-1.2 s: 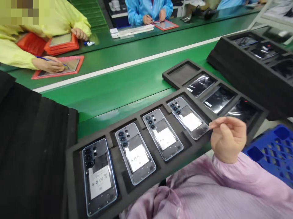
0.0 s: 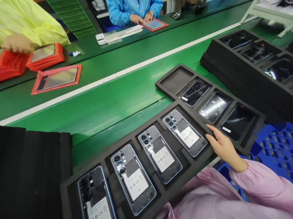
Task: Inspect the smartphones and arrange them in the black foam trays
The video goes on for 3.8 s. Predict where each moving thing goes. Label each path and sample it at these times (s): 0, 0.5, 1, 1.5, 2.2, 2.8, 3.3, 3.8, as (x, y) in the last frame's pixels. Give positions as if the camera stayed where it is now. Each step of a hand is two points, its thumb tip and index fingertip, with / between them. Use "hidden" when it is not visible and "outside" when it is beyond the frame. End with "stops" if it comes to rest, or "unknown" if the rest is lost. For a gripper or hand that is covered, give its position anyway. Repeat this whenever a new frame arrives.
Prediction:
yellow sticker sheet: (220, 146) (220, 146) (218, 144) (222, 142) (219, 142) (217, 140) (225, 147) (225, 147)
right hand: (207, 134)/(203, 126) (227, 147)/(218, 143) (229, 158)/(218, 153) (244, 164)/(234, 160) (233, 143)/(231, 146) (224, 144)/(228, 147) (232, 139)/(233, 143) (201, 137)/(204, 139)

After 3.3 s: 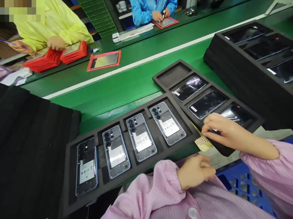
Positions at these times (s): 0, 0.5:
left hand: (214, 170)/(211, 162) (146, 165)/(149, 159)
right hand: (201, 131)/(203, 137) (179, 129)/(182, 131)

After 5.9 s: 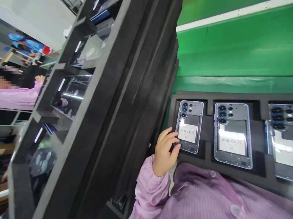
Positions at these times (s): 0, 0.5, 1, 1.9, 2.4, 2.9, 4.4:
blue smartphone with exposed battery: (189, 126) (189, 126) (189, 125) (237, 132) (248, 139) hidden outside
blue smartphone with exposed battery: (233, 135) (233, 135) (233, 135) (233, 135) (237, 139) hidden outside
blue smartphone with exposed battery: (284, 141) (284, 141) outside outside hidden hidden outside
left hand: (177, 143)/(179, 144) (189, 144)/(193, 139) (188, 123)/(182, 113) (235, 122)/(223, 120) (252, 125)/(239, 125) unknown

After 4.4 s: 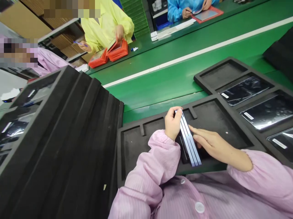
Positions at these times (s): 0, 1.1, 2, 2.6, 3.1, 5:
blue smartphone with exposed battery: (189, 139) (207, 176) (210, 184) (189, 139) (189, 138) hidden
blue smartphone with exposed battery: (185, 139) (203, 163) (206, 169) (192, 135) (193, 137) hidden
blue smartphone with exposed battery: (192, 138) (218, 199) (224, 213) (189, 149) (187, 141) hidden
left hand: (180, 109)/(181, 109) (199, 165)/(194, 158) (197, 167)/(195, 161) (190, 143)/(195, 146) (175, 126)/(177, 108) unknown
right hand: (196, 136)/(184, 127) (216, 201)/(215, 181) (226, 218)/(224, 194) (221, 123)/(203, 117) (185, 117)/(181, 112) unknown

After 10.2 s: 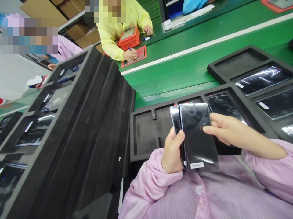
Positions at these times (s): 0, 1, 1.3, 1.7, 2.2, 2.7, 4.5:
blue smartphone with exposed battery: (199, 137) (205, 115) (205, 115) (205, 115) (205, 115) (205, 115) outside
blue smartphone with exposed battery: (176, 131) (196, 146) (197, 139) (182, 132) (168, 130) (170, 130) (269, 24)
smartphone with black screen: (261, 79) (261, 79) (261, 79) (261, 79) (257, 80) (278, 71) outside
black foam tray: (190, 123) (190, 123) (190, 123) (190, 123) (190, 123) (190, 123) outside
left hand: (185, 130)/(186, 123) (196, 148)/(195, 139) (187, 128)/(193, 128) (173, 122)/(177, 121) (164, 123)/(160, 114) (173, 126)/(174, 117) unknown

